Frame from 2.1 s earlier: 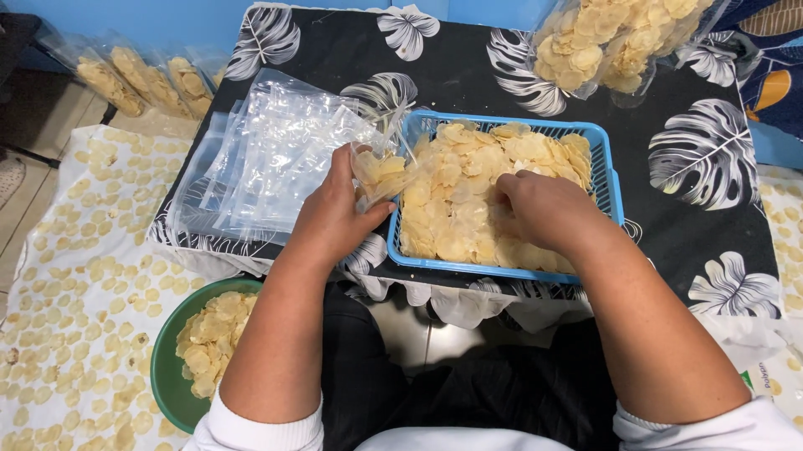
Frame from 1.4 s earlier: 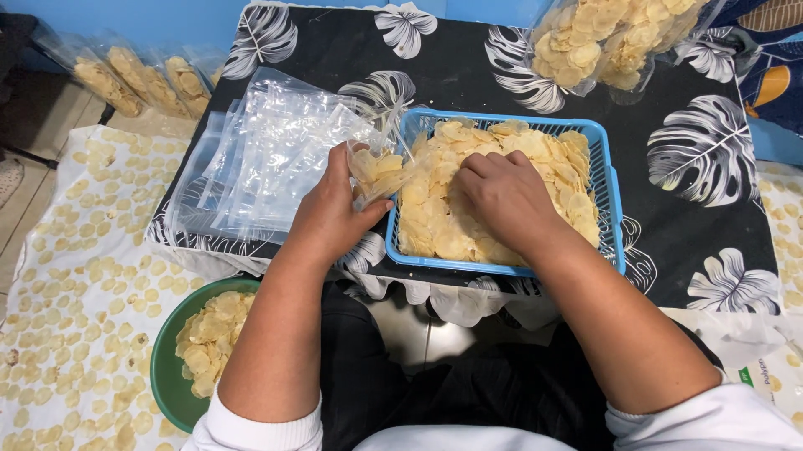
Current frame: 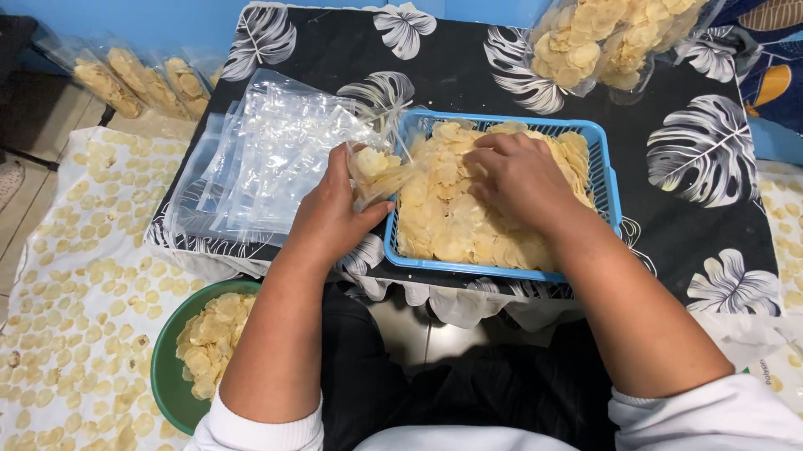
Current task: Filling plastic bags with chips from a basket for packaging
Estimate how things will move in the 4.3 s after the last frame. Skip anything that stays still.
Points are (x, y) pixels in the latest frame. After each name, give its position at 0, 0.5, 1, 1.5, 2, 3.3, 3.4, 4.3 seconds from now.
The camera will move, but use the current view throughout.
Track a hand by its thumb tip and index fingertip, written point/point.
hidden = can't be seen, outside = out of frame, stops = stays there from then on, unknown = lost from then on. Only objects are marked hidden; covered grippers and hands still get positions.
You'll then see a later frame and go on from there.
pale yellow chip: hidden (525, 183) (519, 191) (407, 127) hidden hidden hidden hidden
right hand: (480, 189)/(472, 165) (537, 188)/(529, 180) (523, 201)/(518, 194) (416, 132)/(409, 120) (547, 167)/(539, 160) (550, 220)/(549, 211) (546, 223)/(545, 208) (484, 164)/(482, 149)

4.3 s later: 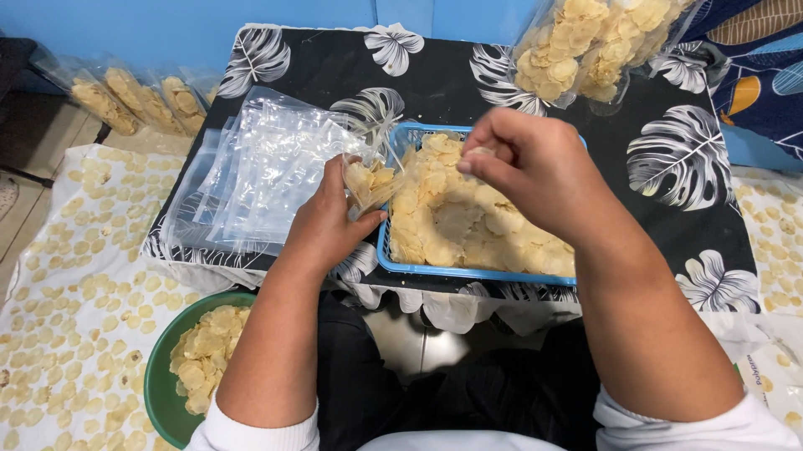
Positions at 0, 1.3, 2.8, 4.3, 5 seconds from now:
clear plastic bag of chips: (371, 179) (368, 176) (363, 161) (369, 171) (367, 171)
left hand: (380, 219)/(352, 162) (375, 213)/(347, 158) (376, 199)/(339, 157) (385, 209)/(348, 156) (382, 208)/(346, 157)
right hand: (469, 171)/(466, 156) (480, 136)/(477, 124) (486, 205)/(464, 199) (532, 187)/(519, 157) (540, 173)/(540, 174)

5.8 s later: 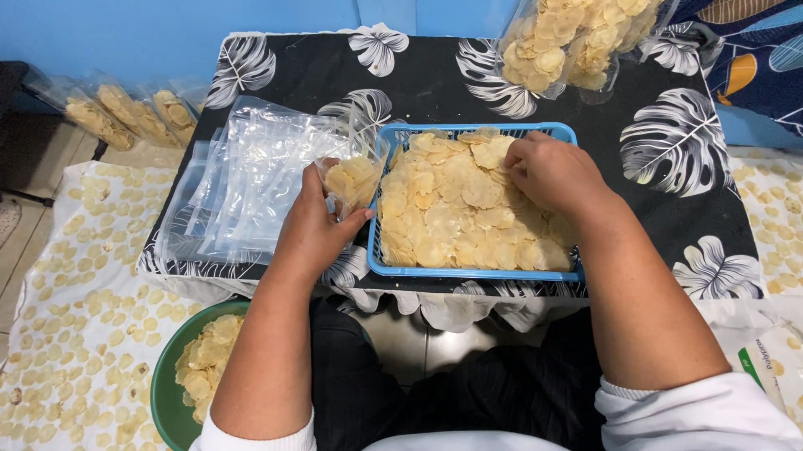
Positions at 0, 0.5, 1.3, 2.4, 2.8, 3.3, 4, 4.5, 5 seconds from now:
clear plastic bag of chips: (354, 175) (352, 177) (354, 177) (360, 176) (359, 178) (359, 180) (352, 193) (361, 181) (357, 180)
right hand: (519, 177)/(513, 170) (525, 160)/(515, 158) (492, 208)/(475, 189) (394, 122)/(387, 96) (483, 203)/(488, 184) (470, 159)/(467, 145) (377, 169)/(382, 182) (485, 215)/(475, 186) (521, 173)/(517, 176)

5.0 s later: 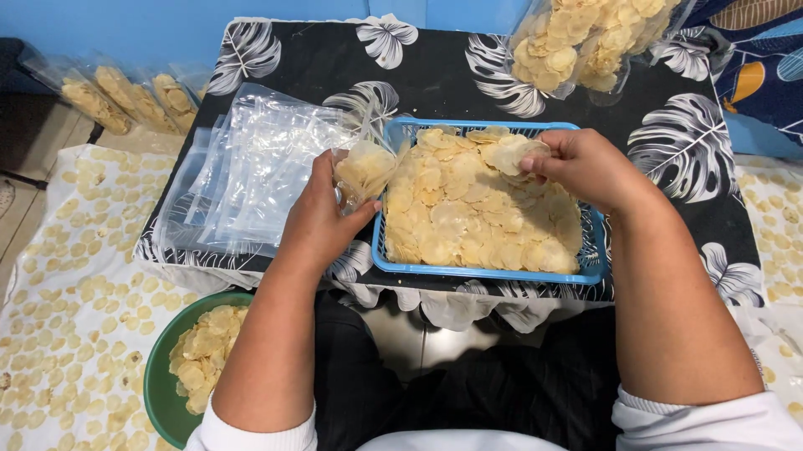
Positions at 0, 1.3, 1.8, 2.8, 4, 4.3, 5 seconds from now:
pale yellow chip: hidden hidden hidden hidden (486, 175) (445, 135) hidden
right hand: (531, 169)/(527, 172) (487, 161)/(469, 143) (402, 174)/(395, 186) (421, 167)/(398, 150) (499, 175)/(499, 174) (461, 138)/(468, 137) (394, 105)/(387, 99)

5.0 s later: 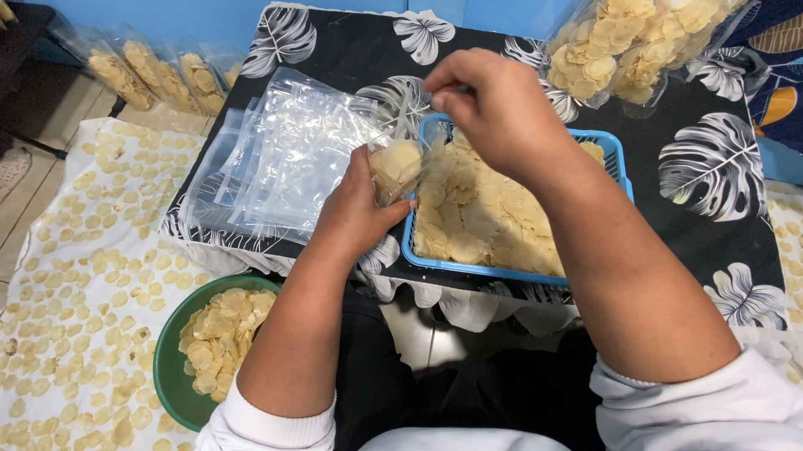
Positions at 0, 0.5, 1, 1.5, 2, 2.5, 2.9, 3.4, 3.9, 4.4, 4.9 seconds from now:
clear plastic bag of chips: (397, 164) (396, 163) (396, 164) (397, 164) (401, 166) (385, 151) (355, 141) (392, 139) (414, 143) (437, 159) (401, 124)
pale yellow chip: hidden hidden (527, 162) (521, 166) (448, 92) hidden hidden hidden hidden hidden hidden
left hand: (409, 207)/(372, 151) (409, 204)/(371, 153) (406, 200)/(375, 156) (407, 201)/(373, 156) (412, 204)/(374, 155) (398, 187)/(357, 140) (325, 173)/(323, 140) (429, 193)/(369, 99) (435, 189)/(403, 112) (456, 212)/(424, 129) (425, 180)/(381, 123)
right hand: (442, 99)/(435, 92) (527, 183)/(526, 154) (537, 169)/(533, 153) (542, 157)/(538, 150) (467, 71)/(469, 68) (444, 140)/(427, 117) (406, 155)/(404, 117) (442, 157)/(437, 154) (468, 139)/(446, 110) (485, 168)/(473, 147) (569, 97)/(551, 91)

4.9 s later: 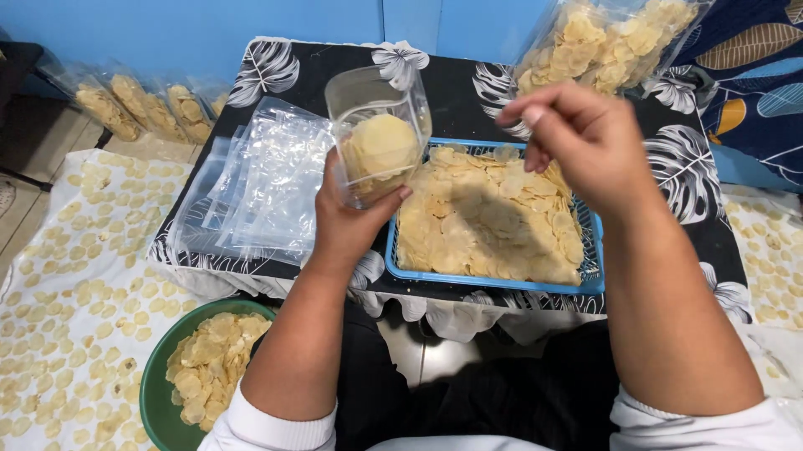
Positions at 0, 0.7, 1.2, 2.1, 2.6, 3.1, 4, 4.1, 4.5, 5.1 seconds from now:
clear plastic bag of chips: (379, 144) (396, 162) (401, 166) (410, 177) (353, 149) (412, 164) (633, 80) (629, 82) (621, 80) (625, 87)
left hand: (404, 194)/(361, 144) (406, 203)/(374, 150) (407, 208)/(379, 155) (411, 217)/(389, 163) (406, 199)/(345, 143) (469, 226)/(436, 170) (501, 242)/(502, 172) (500, 241)/(500, 172) (497, 241)/(498, 177) (423, 194)/(422, 162)
right hand: (526, 114)/(511, 109) (516, 199)/(510, 183) (511, 189)/(510, 184) (468, 162)/(466, 138) (434, 170)/(418, 128) (485, 156)/(480, 156) (656, 102)/(655, 107) (655, 100)/(652, 104) (642, 104)/(640, 99) (655, 116)/(663, 103)

